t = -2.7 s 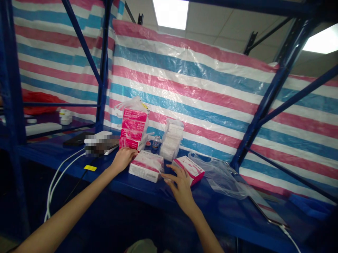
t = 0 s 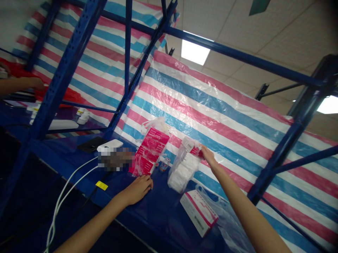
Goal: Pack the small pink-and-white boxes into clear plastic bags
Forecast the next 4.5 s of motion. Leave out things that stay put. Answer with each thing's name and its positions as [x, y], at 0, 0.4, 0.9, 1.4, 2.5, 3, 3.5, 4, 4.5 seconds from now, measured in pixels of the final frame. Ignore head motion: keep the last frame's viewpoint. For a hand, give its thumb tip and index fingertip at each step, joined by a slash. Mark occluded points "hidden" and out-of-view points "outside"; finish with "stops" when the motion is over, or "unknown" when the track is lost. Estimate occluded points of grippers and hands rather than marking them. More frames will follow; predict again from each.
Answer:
clear plastic bag: [227, 221] [227, 221] [227, 221] [227, 221] [233, 237] [267, 234] [201, 203] [181, 204] [178, 200]
left hand: [149, 188]/[152, 190] [150, 187]/[153, 189] [150, 188]/[152, 189] [151, 188]/[152, 189] [152, 188]/[152, 188] [154, 190]/[154, 189] [173, 189]/[167, 166] [159, 189]/[156, 193] [193, 219]/[194, 198]
right hand: [201, 144]/[198, 145] [198, 154]/[201, 145] [197, 151]/[202, 147] [227, 226]/[230, 219] [234, 225]/[230, 214] [278, 213]/[280, 225] [179, 237]/[178, 235] [183, 234]/[177, 224] [180, 207]/[182, 193]

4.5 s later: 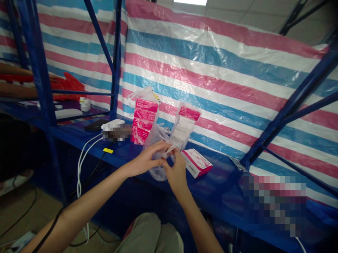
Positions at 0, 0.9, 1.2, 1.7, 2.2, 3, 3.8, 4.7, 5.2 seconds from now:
clear plastic bag: [159, 151] [164, 166] [156, 164] [160, 161] [162, 163] [168, 164] [165, 164] [167, 165] [170, 160]
left hand: [169, 161]/[173, 148] [153, 149]/[162, 138] [155, 148]/[166, 140] [145, 144]/[151, 136] [143, 132]/[147, 129] [163, 161]/[163, 158] [164, 162]/[167, 166] [164, 161]/[169, 158] [182, 175]/[176, 174]
right hand: [164, 157]/[166, 147] [191, 163]/[184, 160] [166, 167]/[170, 148] [185, 159]/[175, 150] [173, 150]/[170, 142] [180, 160]/[175, 138] [169, 164]/[169, 145] [183, 173]/[179, 168] [195, 161]/[200, 147]

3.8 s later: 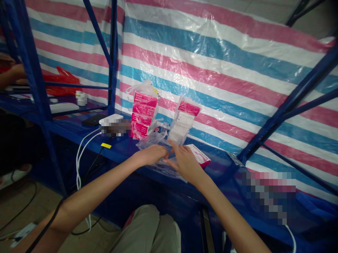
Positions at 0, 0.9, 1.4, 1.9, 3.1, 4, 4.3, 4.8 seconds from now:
small pink-and-white box: [199, 156] [199, 156] [199, 156] hidden [162, 146] [163, 158] stops
clear plastic bag: [164, 158] [166, 160] [169, 155] [166, 158] [155, 158] [159, 164] [159, 163] [162, 163]
left hand: [163, 157]/[166, 160] [163, 156]/[167, 152] [180, 169]/[175, 168] [168, 139]/[160, 132] [147, 139]/[154, 136] [156, 137]/[160, 136] [157, 137]/[161, 134] [159, 136]/[161, 135]
right hand: [168, 159]/[168, 140] [182, 167]/[178, 162] [193, 155]/[199, 142] unknown

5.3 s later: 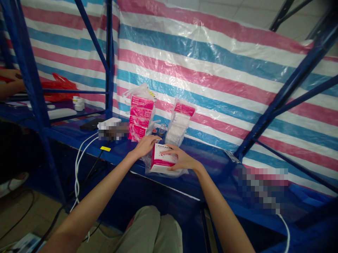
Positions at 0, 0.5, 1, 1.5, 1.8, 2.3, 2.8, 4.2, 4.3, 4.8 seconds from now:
small pink-and-white box: [165, 159] [173, 155] [172, 164] [172, 162] [174, 162] [176, 163] stops
clear plastic bag: [164, 164] [161, 163] [167, 169] [168, 167] [169, 166] [171, 164] [178, 162] [171, 164] [171, 164] [170, 161]
left hand: [157, 140]/[162, 139] [154, 141]/[158, 135] [156, 140]/[161, 135] [163, 146]/[167, 143] [165, 151]/[169, 148] [164, 146]/[166, 147] [166, 140]/[167, 141] [182, 152]/[184, 140] [181, 156]/[185, 141] [174, 146]/[176, 150]
right hand: [169, 172]/[162, 154] [175, 165]/[173, 147] [176, 169]/[167, 152] [171, 169]/[166, 152] [172, 168]/[168, 151] [190, 171]/[186, 163] [208, 157]/[202, 155] [181, 150]/[174, 149] [183, 149]/[176, 149] [179, 153]/[175, 152]

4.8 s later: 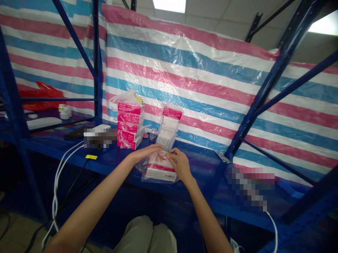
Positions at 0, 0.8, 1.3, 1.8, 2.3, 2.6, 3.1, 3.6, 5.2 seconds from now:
small pink-and-white box: [162, 168] [162, 168] [162, 168] [161, 169] [170, 169] [184, 163] [184, 146] stops
clear plastic bag: [158, 165] [158, 165] [158, 166] [159, 167] [165, 166] [183, 162] [185, 148] stops
left hand: [162, 150]/[164, 154] [165, 154]/[168, 153] [157, 149]/[159, 149] [153, 149]/[154, 149] [162, 187]/[167, 169] [182, 186]/[182, 163] [183, 154]/[180, 142] [181, 149]/[179, 142] [180, 154]/[180, 153]
right hand: [167, 156]/[164, 156] [169, 156]/[165, 155] [168, 165]/[165, 165] [167, 177]/[167, 166] [168, 180]/[171, 156] [182, 170]/[191, 156] [186, 142]/[194, 142] [188, 145]/[187, 147] [180, 143]/[191, 140]

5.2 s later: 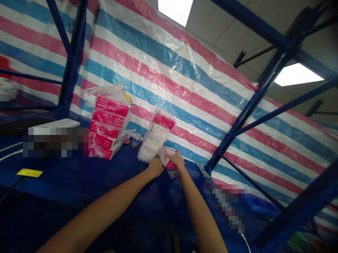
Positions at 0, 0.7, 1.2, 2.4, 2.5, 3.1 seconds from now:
clear plastic bag: [171, 162] [176, 163] [173, 162] [169, 155] stops
left hand: [165, 168]/[165, 165] [169, 166]/[164, 154] [168, 160]/[164, 150] unknown
right hand: [166, 155]/[177, 152] [186, 166]/[183, 166] [167, 173]/[181, 164] [165, 165]/[172, 161] [165, 163]/[170, 160] [186, 163]/[186, 158]

